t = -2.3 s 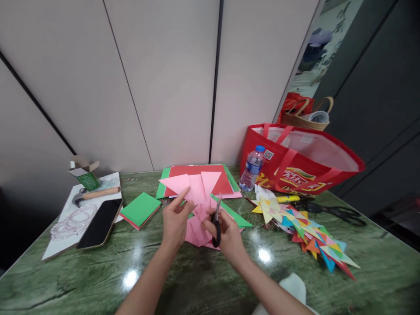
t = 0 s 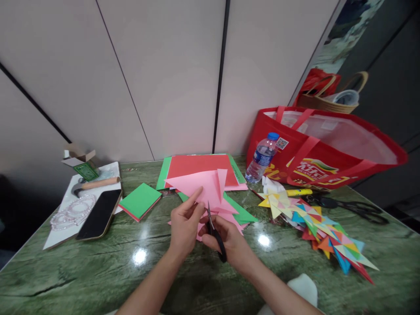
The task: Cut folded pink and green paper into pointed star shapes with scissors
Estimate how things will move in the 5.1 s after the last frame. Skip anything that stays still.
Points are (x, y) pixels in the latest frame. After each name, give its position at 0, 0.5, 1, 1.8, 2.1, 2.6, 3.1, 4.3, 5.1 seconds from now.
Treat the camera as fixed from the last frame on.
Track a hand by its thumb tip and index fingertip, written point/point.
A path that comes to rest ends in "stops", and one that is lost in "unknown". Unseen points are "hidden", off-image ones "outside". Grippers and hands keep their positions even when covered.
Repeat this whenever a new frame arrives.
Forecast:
right hand: (199, 238)/(200, 225) (198, 237)/(201, 227) (199, 237)/(201, 229) (200, 234)/(203, 231) (199, 236)/(203, 232) (198, 242)/(200, 229) (199, 240)/(201, 231) stops

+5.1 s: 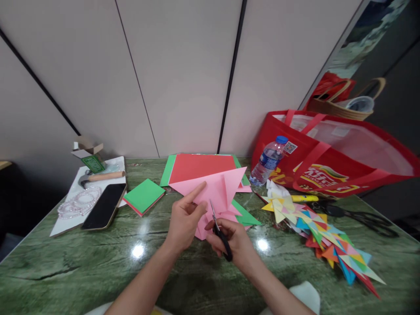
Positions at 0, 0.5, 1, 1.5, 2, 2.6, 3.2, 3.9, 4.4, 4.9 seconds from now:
small black-handled scissors: (218, 230) (220, 232) (220, 231) (221, 230) (222, 232) (222, 232) (221, 235) (218, 241) (226, 240) (226, 238)
folded pink paper sheet: (212, 191) (216, 193) (216, 193) (217, 193) (219, 195) (216, 196) (203, 194) (213, 200) (221, 203) (221, 203)
left hand: (208, 202)/(203, 184) (213, 207)/(208, 188) (213, 206)/(208, 188) (213, 206)/(208, 188) (215, 208)/(212, 191) (211, 205)/(206, 184) (195, 192)/(191, 175) (203, 199)/(202, 182) (212, 205)/(210, 186) (212, 206)/(209, 187)
right hand: (204, 235)/(206, 232) (206, 236)/(218, 228) (206, 234)/(214, 227) (204, 235)/(214, 227) (206, 232)/(217, 229) (205, 232)/(217, 229) (209, 250)/(212, 231) (209, 256)/(205, 230) (210, 251)/(208, 230) (208, 244)/(209, 232)

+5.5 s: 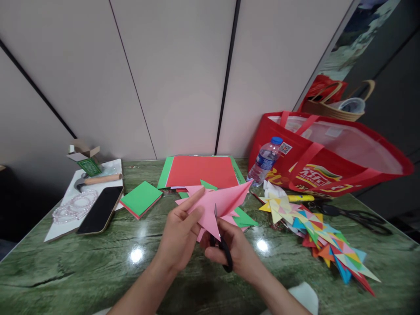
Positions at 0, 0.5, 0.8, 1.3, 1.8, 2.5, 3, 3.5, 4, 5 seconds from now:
small black-handled scissors: (220, 240) (221, 240) (221, 240) (221, 239) (226, 244) (227, 243) (226, 241) (227, 238) (225, 234) (237, 216)
folded pink paper sheet: (216, 205) (215, 203) (215, 203) (216, 203) (218, 206) (218, 207) (217, 209) (216, 208) (215, 208) (212, 214)
left hand: (206, 207)/(204, 189) (206, 208)/(201, 188) (206, 208)/(201, 189) (207, 208)/(202, 189) (211, 211)/(206, 191) (212, 212)/(207, 191) (212, 213)/(211, 194) (213, 213)/(212, 194) (213, 212)/(211, 193) (198, 207)/(201, 195)
right hand: (203, 257)/(205, 237) (202, 252)/(206, 235) (202, 248)/(206, 237) (201, 243)/(207, 238) (203, 246)/(208, 232) (203, 241)/(209, 235) (203, 244)/(211, 234) (201, 243)/(217, 237) (205, 238)/(216, 236) (219, 214)/(225, 203)

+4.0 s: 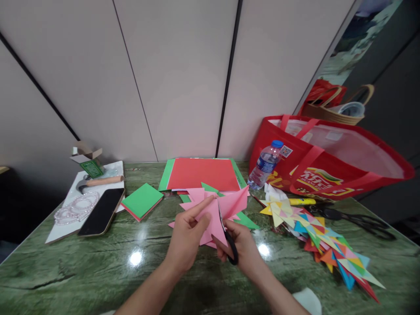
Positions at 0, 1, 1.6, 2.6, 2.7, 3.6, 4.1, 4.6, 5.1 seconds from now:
small black-handled scissors: (227, 237) (238, 219) (215, 236) (241, 212) (241, 212) (223, 232) (221, 236) stops
folded pink paper sheet: (217, 211) (213, 216) (201, 240) (221, 233) (222, 234) (206, 202) (206, 202) (209, 205) (209, 205)
left hand: (214, 215)/(213, 196) (200, 209)/(203, 198) (181, 206)/(182, 184) (213, 235)/(227, 235) (214, 236)/(228, 236) (200, 206)/(200, 191) (199, 207)/(200, 193) (203, 216)/(205, 196) (203, 217)/(206, 197)
right hand: (206, 241)/(217, 239) (221, 217)/(226, 205) (206, 250)/(204, 224) (222, 216)/(227, 204) (225, 215)/(230, 202) (208, 242)/(212, 227) (211, 248)/(210, 236) stops

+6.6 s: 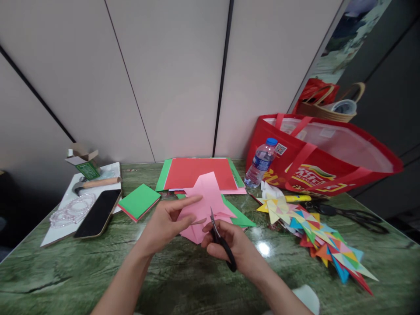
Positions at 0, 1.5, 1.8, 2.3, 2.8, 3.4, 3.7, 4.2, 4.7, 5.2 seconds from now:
right hand: (204, 252)/(206, 235) (203, 250)/(205, 237) (202, 252)/(207, 238) (201, 249)/(207, 238) (201, 246)/(207, 237) (203, 248)/(206, 232) (203, 245)/(208, 234) (202, 240)/(208, 235) (202, 253)/(207, 236) (201, 253)/(207, 236)

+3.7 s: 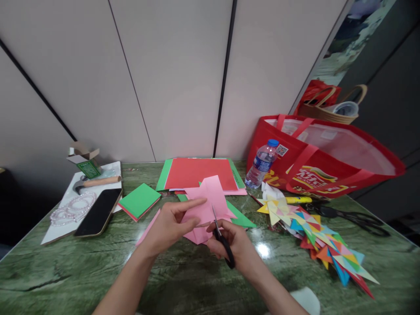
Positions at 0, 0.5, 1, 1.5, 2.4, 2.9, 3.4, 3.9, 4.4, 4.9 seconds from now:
small black-handled scissors: (219, 234) (220, 234) (218, 237) (219, 237) (218, 238) (219, 240) (220, 241) (221, 249) (215, 247) (217, 248)
folded pink paper sheet: (209, 203) (207, 205) (205, 210) (205, 211) (204, 212) (204, 217) (205, 217) (204, 221) (190, 214) (190, 224)
left hand: (201, 220)/(206, 200) (198, 214)/(202, 196) (197, 214)/(203, 204) (199, 216)/(204, 205) (196, 212)/(203, 203) (201, 216)/(207, 209) (201, 217)/(206, 209) (200, 207)/(197, 223) (187, 200)/(191, 205) (193, 206)/(191, 219)
right hand: (203, 245)/(209, 234) (203, 240)/(209, 235) (202, 253)/(207, 236) (202, 253)/(208, 236) (200, 252)/(208, 236) (202, 256)/(205, 235) (201, 248)/(207, 238) (199, 254)/(203, 241) (206, 267)/(206, 245) (216, 275)/(200, 225)

